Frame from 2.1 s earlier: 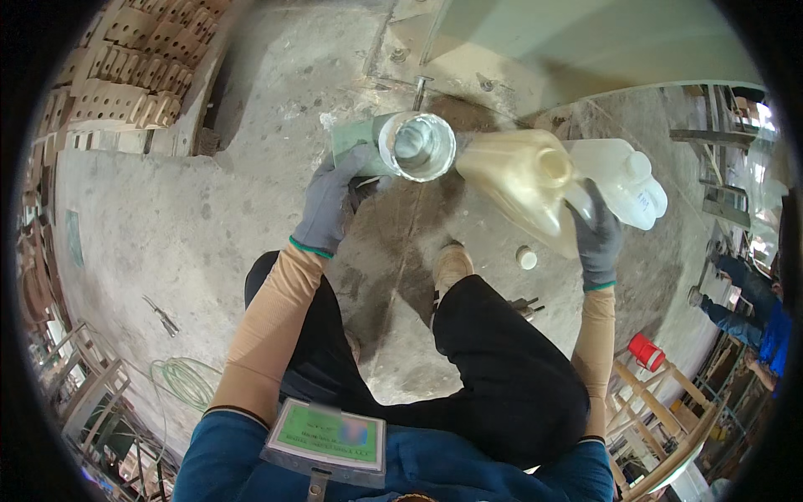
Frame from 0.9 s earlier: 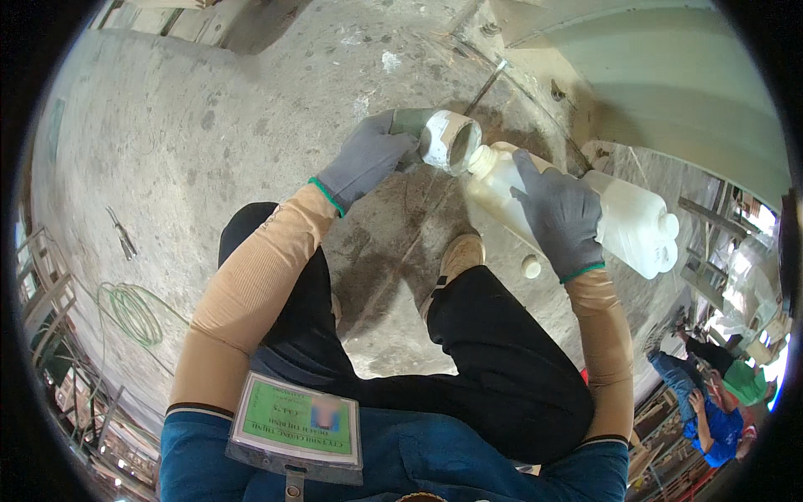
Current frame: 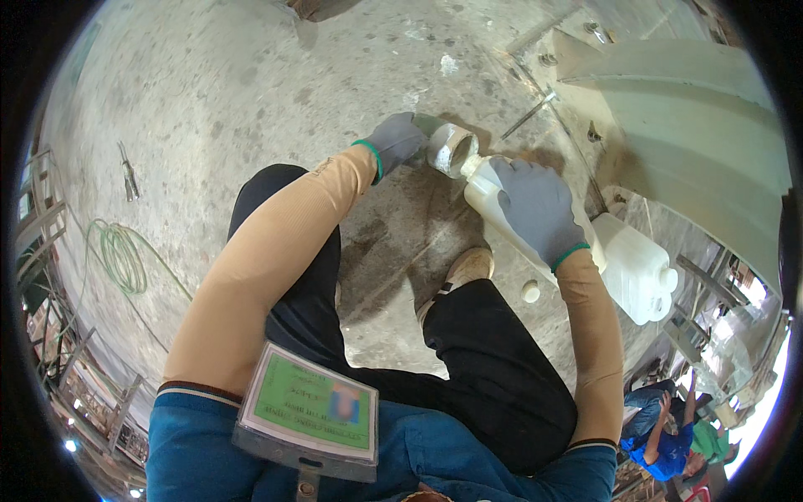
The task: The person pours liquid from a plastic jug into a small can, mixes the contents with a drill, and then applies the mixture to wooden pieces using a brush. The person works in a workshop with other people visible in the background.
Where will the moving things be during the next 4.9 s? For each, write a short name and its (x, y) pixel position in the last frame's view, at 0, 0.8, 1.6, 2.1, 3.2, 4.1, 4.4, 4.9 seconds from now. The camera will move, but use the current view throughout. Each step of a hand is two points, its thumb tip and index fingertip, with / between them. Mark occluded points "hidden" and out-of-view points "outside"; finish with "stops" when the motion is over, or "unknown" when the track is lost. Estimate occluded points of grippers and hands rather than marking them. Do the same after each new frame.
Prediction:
left hand: (416, 152)/(422, 147) (421, 140)/(425, 131) (420, 136)/(426, 128) (420, 137)/(418, 128) (425, 132)/(426, 128) (425, 136)/(422, 130) (422, 136)/(419, 129) (427, 139)/(426, 133)
right hand: (508, 190)/(504, 168) (501, 193)/(492, 163) (499, 184)/(493, 160) (501, 184)/(492, 158) (495, 184)/(493, 161) (497, 181)/(497, 153) stops

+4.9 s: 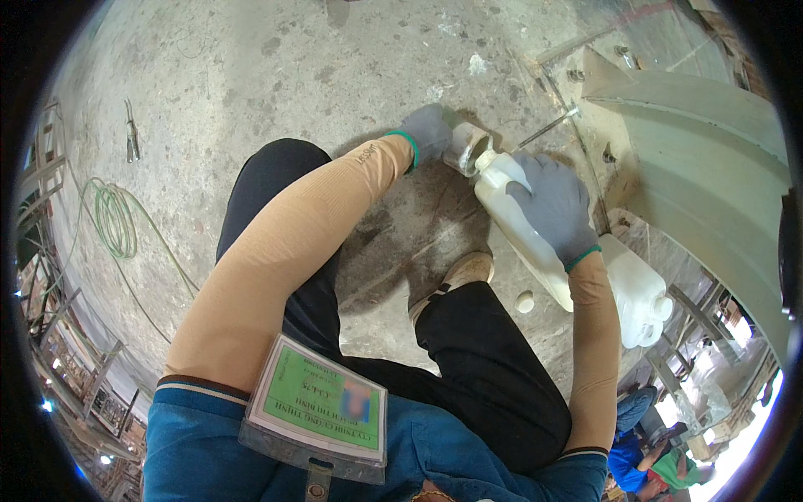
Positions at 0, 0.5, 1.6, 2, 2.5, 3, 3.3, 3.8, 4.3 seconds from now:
small green can with white rim: (463, 144) (464, 138) (464, 136) (463, 132) (478, 140) (484, 113) (507, 133) (525, 178) (542, 206)
yellowish plastic jug: (527, 225) (526, 225) (526, 223) (528, 218) (535, 226) (551, 235) (561, 284) (562, 324) (558, 349)
left hand: (446, 137)/(445, 130) (453, 124)/(445, 118) (442, 141)/(441, 142) (440, 137)/(442, 136) (461, 142)/(460, 130) (461, 114)/(467, 111) (485, 123)/(491, 120) (511, 166)/(517, 157) (532, 194)/(538, 189)
right hand: (518, 185)/(520, 159) (516, 187)/(520, 161) (519, 186)/(522, 158) (522, 181)/(525, 156) (540, 183)/(543, 157) (587, 232)/(604, 207) (597, 330)/(612, 317) (595, 373)/(608, 366) (584, 401)/(603, 400)

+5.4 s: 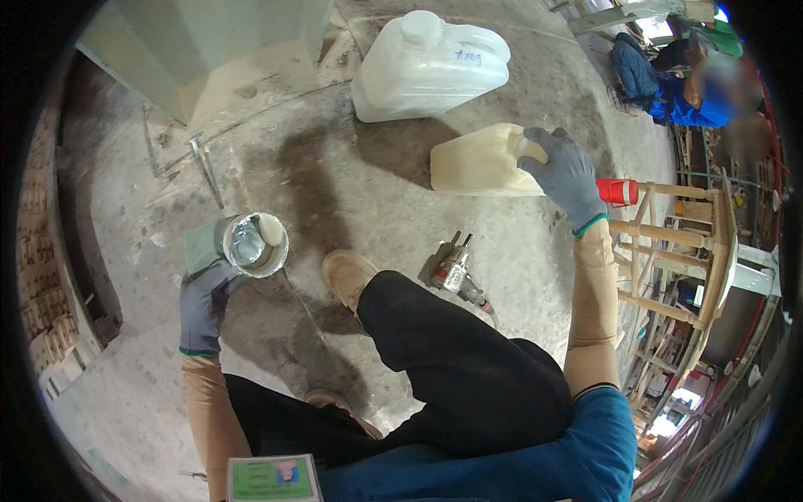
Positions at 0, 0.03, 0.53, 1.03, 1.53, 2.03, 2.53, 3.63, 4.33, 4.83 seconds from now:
small green can with white rim: (240, 246) (240, 243) (232, 254) (231, 249) (231, 248) (214, 229) (237, 218) (241, 230) stops
white plastic jug with blue writing: (429, 69) (429, 69) (429, 69) (429, 69) (438, 75) (371, 95) (308, 128) (297, 145) stops
cream jug cap: (532, 149) (533, 146) (539, 153) (545, 161) (545, 161) hidden hidden hidden hidden hidden
left hand: (219, 266)/(221, 250) (219, 266)/(220, 250) (212, 278)/(216, 258) (212, 275)/(215, 254) (208, 274)/(211, 253) (199, 251)/(209, 236) (240, 245)/(235, 227) (247, 248)/(250, 245) stops
right hand: (526, 162)/(534, 136) (526, 161)/(533, 135) (398, 35)/(430, 17) (397, 200)/(407, 165) (498, 53)/(511, 25) (391, 90)/(364, 72) (304, 136)/(286, 132) (281, 177)/(274, 176) (281, 180)/(277, 181) (283, 179)/(278, 181)

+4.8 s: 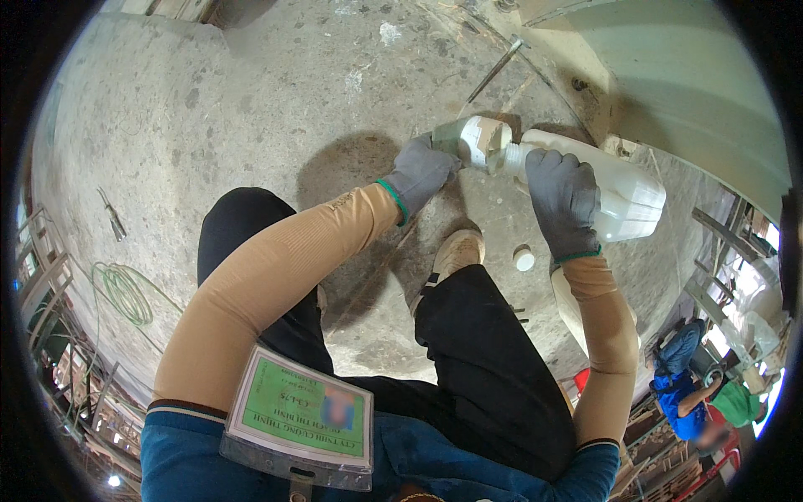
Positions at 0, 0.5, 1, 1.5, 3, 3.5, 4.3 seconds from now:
small green can with white rim: (473, 142) (471, 143) (472, 142) (498, 133) (533, 144) (557, 120) (561, 138)
white plastic jug with blue writing: (590, 184) (589, 185) (588, 184) (601, 183) (612, 197) (621, 199) (649, 229)
left hand: (460, 160)/(456, 155) (461, 161)/(457, 156) (460, 161)/(458, 153) (479, 144)/(482, 135) (511, 143)/(513, 143) (531, 115)/(527, 116) (513, 124)/(514, 107)
right hand: (549, 171)/(548, 169) (545, 172)/(543, 169) (554, 174)/(551, 168) (588, 181)/(591, 171) (602, 196)/(605, 185) (617, 201)/(621, 181) (654, 266)/(679, 260)

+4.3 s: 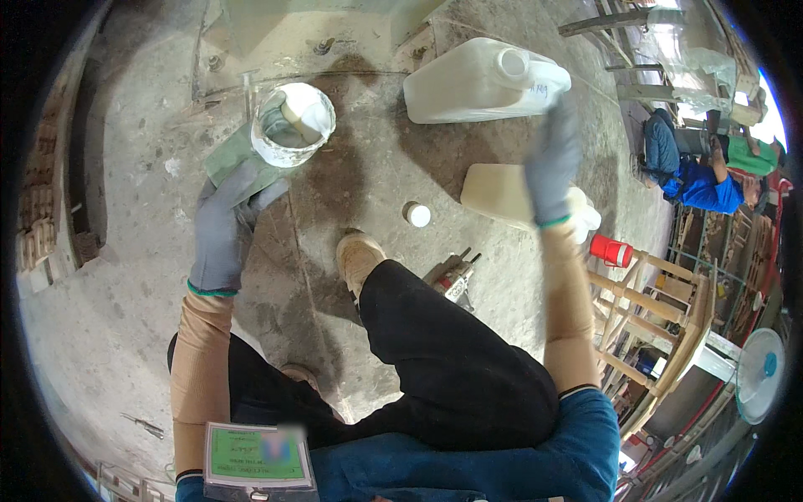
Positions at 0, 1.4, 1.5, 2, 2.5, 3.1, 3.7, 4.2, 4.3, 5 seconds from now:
small green can with white rim: (272, 138) (301, 176) (316, 179) (362, 215) stops
metal mixing rod: (248, 97) (248, 97) (248, 97) (248, 97) (272, 105) (398, 242) (385, 213) (361, 231) (354, 236) (362, 226)
left hand: (243, 166)/(252, 144) (280, 194)/(287, 186) (301, 207)/(306, 202) (331, 230)/(321, 228) (283, 110)/(283, 117) (350, 281)/(347, 268) (296, 262)/(295, 254) (299, 259)/(298, 249) stops
right hand: (534, 122)/(553, 92) (509, 179)/(537, 148) (494, 238)/(517, 211) (450, 263)/(466, 240) (456, 264)/(465, 243) (401, 251)/(393, 254) (390, 224)/(390, 219) (368, 253)/(357, 254) (355, 264)/(347, 268) (355, 230)/(343, 231)

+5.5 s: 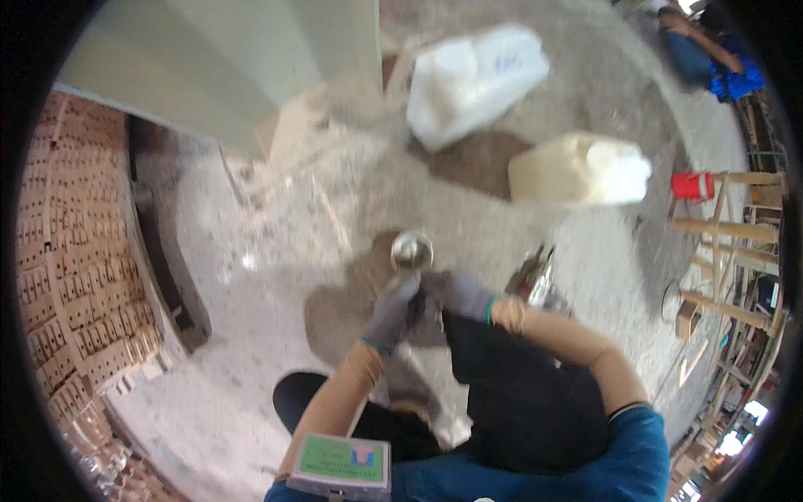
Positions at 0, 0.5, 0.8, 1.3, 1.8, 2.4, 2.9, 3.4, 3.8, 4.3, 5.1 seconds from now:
worn red and silver drill: (540, 282) (537, 288) (538, 288) (497, 304) (481, 312) (462, 311) (443, 290) (443, 312) (436, 317) (444, 317) (445, 323)
left hand: (415, 280)/(427, 276) (410, 271)/(422, 271) (404, 275)/(417, 272) (410, 266)/(421, 267) (414, 265)/(422, 269) (426, 265)/(435, 268) (423, 280)/(444, 275) (428, 288)/(453, 286) (419, 292)/(445, 289) (425, 292)/(452, 289) (426, 297)/(453, 295)
right hand: (423, 290)/(423, 282) (537, 302)/(552, 278) (535, 303)/(550, 284) (489, 314)/(495, 286) (499, 351)/(495, 309) (489, 343)/(489, 308) (471, 330)/(485, 303) (486, 335)/(492, 306) (474, 341)/(487, 308) (482, 337)/(496, 308) (485, 335)/(499, 312)

